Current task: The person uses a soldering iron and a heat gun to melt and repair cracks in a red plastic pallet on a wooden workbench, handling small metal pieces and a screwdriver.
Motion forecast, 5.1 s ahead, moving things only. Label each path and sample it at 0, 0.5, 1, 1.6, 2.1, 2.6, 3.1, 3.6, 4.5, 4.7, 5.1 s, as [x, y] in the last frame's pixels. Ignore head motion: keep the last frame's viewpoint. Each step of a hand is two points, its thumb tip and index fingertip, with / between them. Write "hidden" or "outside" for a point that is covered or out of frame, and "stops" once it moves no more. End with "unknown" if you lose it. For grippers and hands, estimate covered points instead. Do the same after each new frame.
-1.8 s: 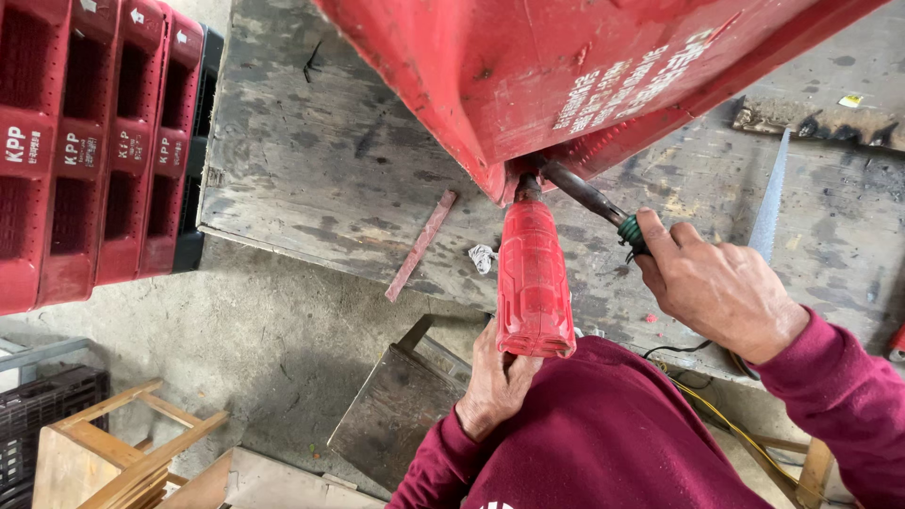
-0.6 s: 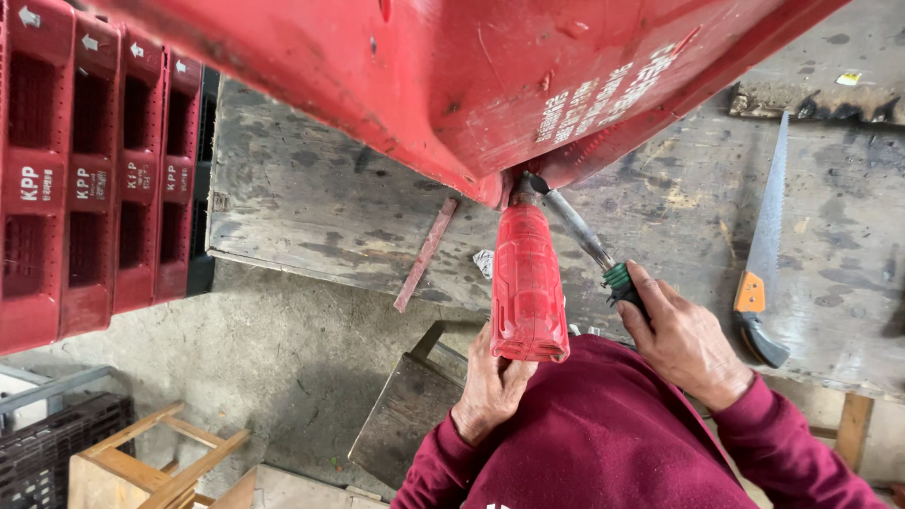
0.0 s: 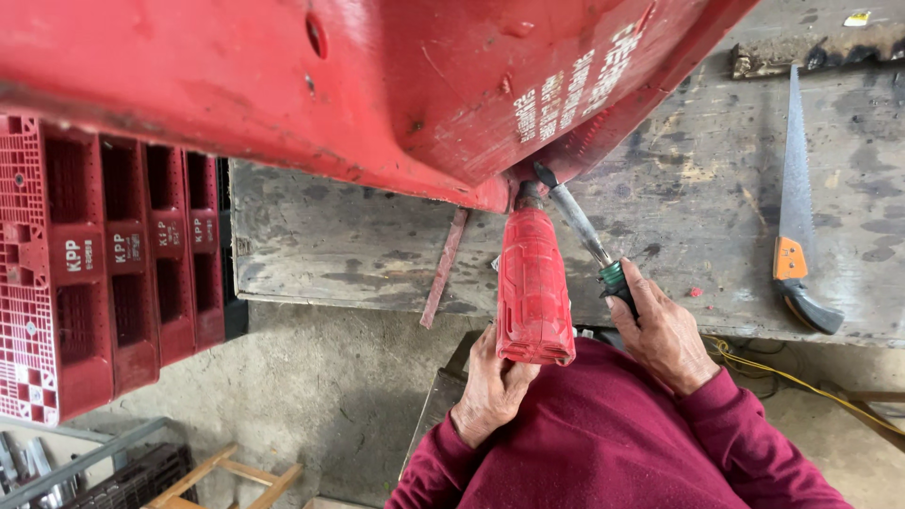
red heat gun: [533, 277] [540, 279] [545, 285] [549, 286] [551, 283] [551, 281] [552, 281] [544, 282] [536, 277] stops
soldering iron with green collar: [605, 263] [604, 265] [608, 273] [601, 267] [605, 267] [612, 271] [615, 261] [628, 242] [614, 205] stops
right hand: [614, 305]/[627, 260] [607, 306]/[624, 261] [611, 315]/[626, 271] [605, 306]/[620, 262] [604, 306]/[621, 261] [616, 311]/[631, 268] [617, 302]/[635, 255] [645, 287]/[651, 230] [632, 247]/[641, 194] [632, 236]/[642, 184] [625, 233]/[636, 206]

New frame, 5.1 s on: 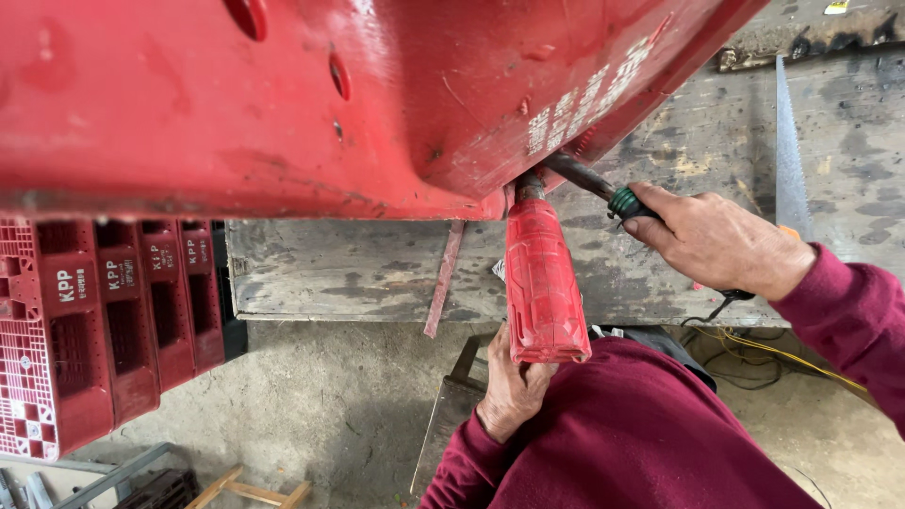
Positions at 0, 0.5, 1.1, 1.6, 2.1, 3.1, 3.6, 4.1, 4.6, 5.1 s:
soldering iron with green collar: [612, 195] [611, 187] [591, 181] [572, 169] [575, 167] [603, 208] [600, 212] [602, 207] [618, 206] [626, 223]
left hand: [547, 352]/[545, 324] [552, 353]/[549, 328] [549, 353]/[548, 326] [553, 347]/[548, 322] [559, 348]/[525, 323] [559, 359]/[547, 329] stops
right hand: [626, 227]/[635, 199] [636, 222]/[637, 173] [612, 210]/[613, 177] [591, 202]/[606, 157] [591, 206]/[605, 181] [627, 240]/[644, 204] [621, 252]/[631, 203] [619, 244]/[634, 209] [635, 242]/[655, 218] [649, 257]/[653, 212]

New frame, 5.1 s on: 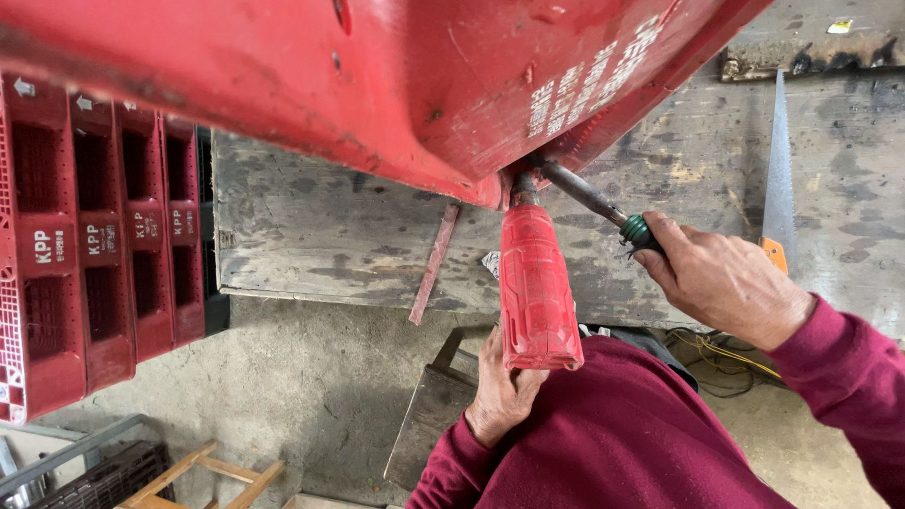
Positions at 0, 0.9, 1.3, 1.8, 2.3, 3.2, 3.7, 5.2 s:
red heat gun: [536, 280] [547, 279] [547, 279] [562, 283] [566, 288] [536, 282] stops
soldering iron with green collar: [624, 222] [628, 209] [634, 233] [630, 247] [619, 248] [607, 217] [613, 205] [601, 192]
left hand: [547, 358]/[543, 326] [557, 359]/[550, 326] [564, 359]/[552, 327] [575, 360]/[569, 331] [573, 371]/[561, 326] [539, 361]/[532, 328] [539, 357]/[529, 322] [537, 355]/[529, 319]
right hand: [644, 258]/[651, 213] [649, 239]/[650, 212] [650, 267]/[655, 225] [642, 284]/[649, 244] [631, 286]/[639, 244] [618, 264]/[636, 211] [623, 250]/[644, 200] [622, 220]/[624, 193]

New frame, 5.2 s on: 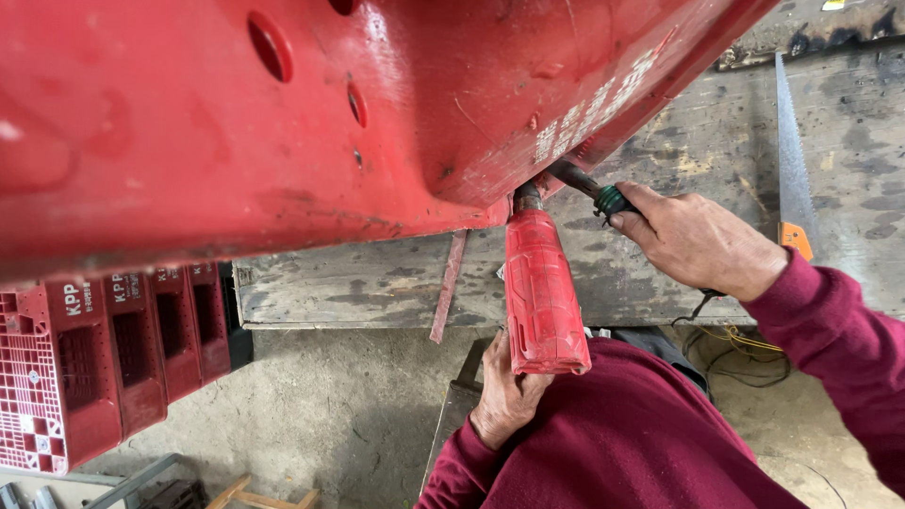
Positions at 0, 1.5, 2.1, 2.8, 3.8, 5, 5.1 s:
red heat gun: [542, 284] [543, 285] [545, 286] [546, 287] [693, 234] [727, 199] [721, 202]
soldering iron with green collar: [598, 194] [592, 189] [604, 187] [600, 192] [778, 321] outside outside
left hand: [552, 360]/[541, 325] [555, 358]/[540, 322] [559, 362]/[546, 329] [555, 361]/[534, 316] [694, 301]/[682, 255] [740, 246]/[713, 218] [731, 249]/[705, 222]
right hand: [621, 220]/[621, 192] [618, 220]/[625, 184] [624, 215]/[634, 193] [621, 223]/[635, 196] [752, 365]/[774, 331] outside outside

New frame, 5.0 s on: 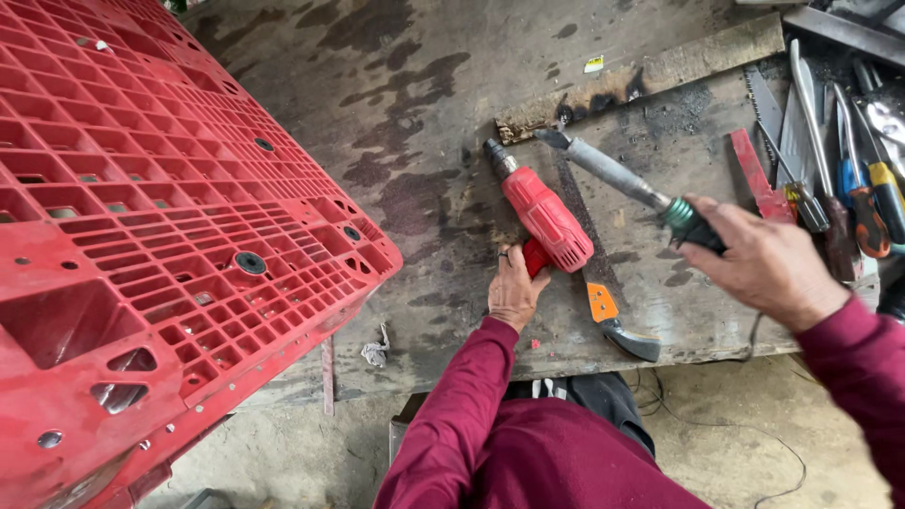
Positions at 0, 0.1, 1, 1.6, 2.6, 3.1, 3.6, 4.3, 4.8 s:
red heat gun: [544, 216] [544, 218] [518, 221] [523, 217] [567, 273] stops
soldering iron with green collar: [662, 204] [651, 216] [655, 167] [633, 170] [900, 127] [663, 228] [492, 315] [626, 211] outside
small crumpled gray-white rag: [375, 352] [375, 352] [375, 352] [375, 352] [375, 352] [375, 352] [375, 352] [535, 272] outside
left hand: [549, 269]/[522, 246] [547, 270]/[520, 249] [521, 264]/[500, 232] [526, 261]/[504, 227] outside [608, 286]/[620, 271] [386, 361]/[365, 334] [545, 285]/[531, 249] outside
right hand: [684, 253]/[691, 196] [666, 264]/[673, 212] [636, 210]/[653, 183] [616, 211]/[632, 185] [832, 170]/[853, 141] [629, 277]/[641, 248] [495, 354]/[494, 324] [600, 256]/[620, 217] outside

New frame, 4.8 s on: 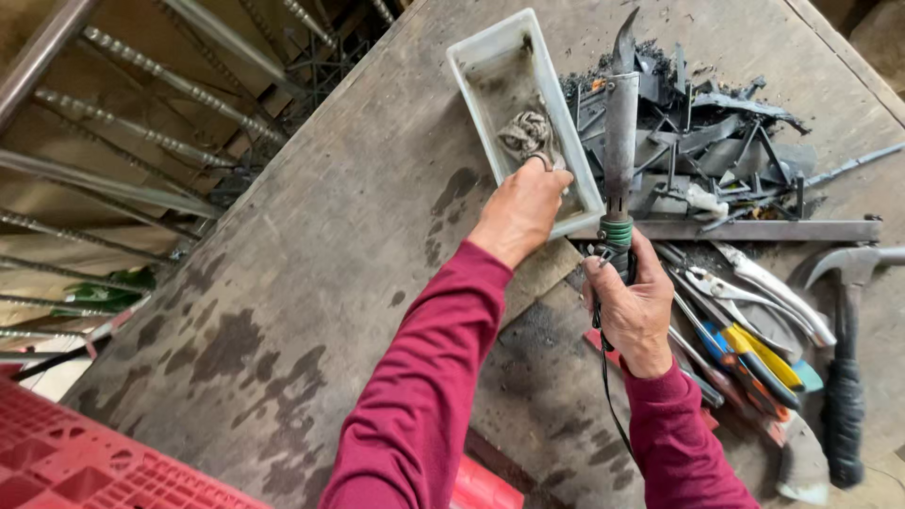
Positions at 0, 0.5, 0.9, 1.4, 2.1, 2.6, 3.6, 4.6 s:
soldering iron with green collar: [617, 216] [629, 221] [575, 277] [521, 498] outside outside outside outside
small crumpled gray-white rag: [546, 160] [581, 148] [508, 257] outside outside hidden hidden hidden
left hand: [553, 187]/[566, 175] [572, 175]/[570, 149] [507, 251]/[521, 231] outside outside outside outside outside
right hand: [593, 262]/[608, 226] [606, 266]/[617, 232] [564, 326]/[570, 289] outside/[524, 505] outside outside outside outside

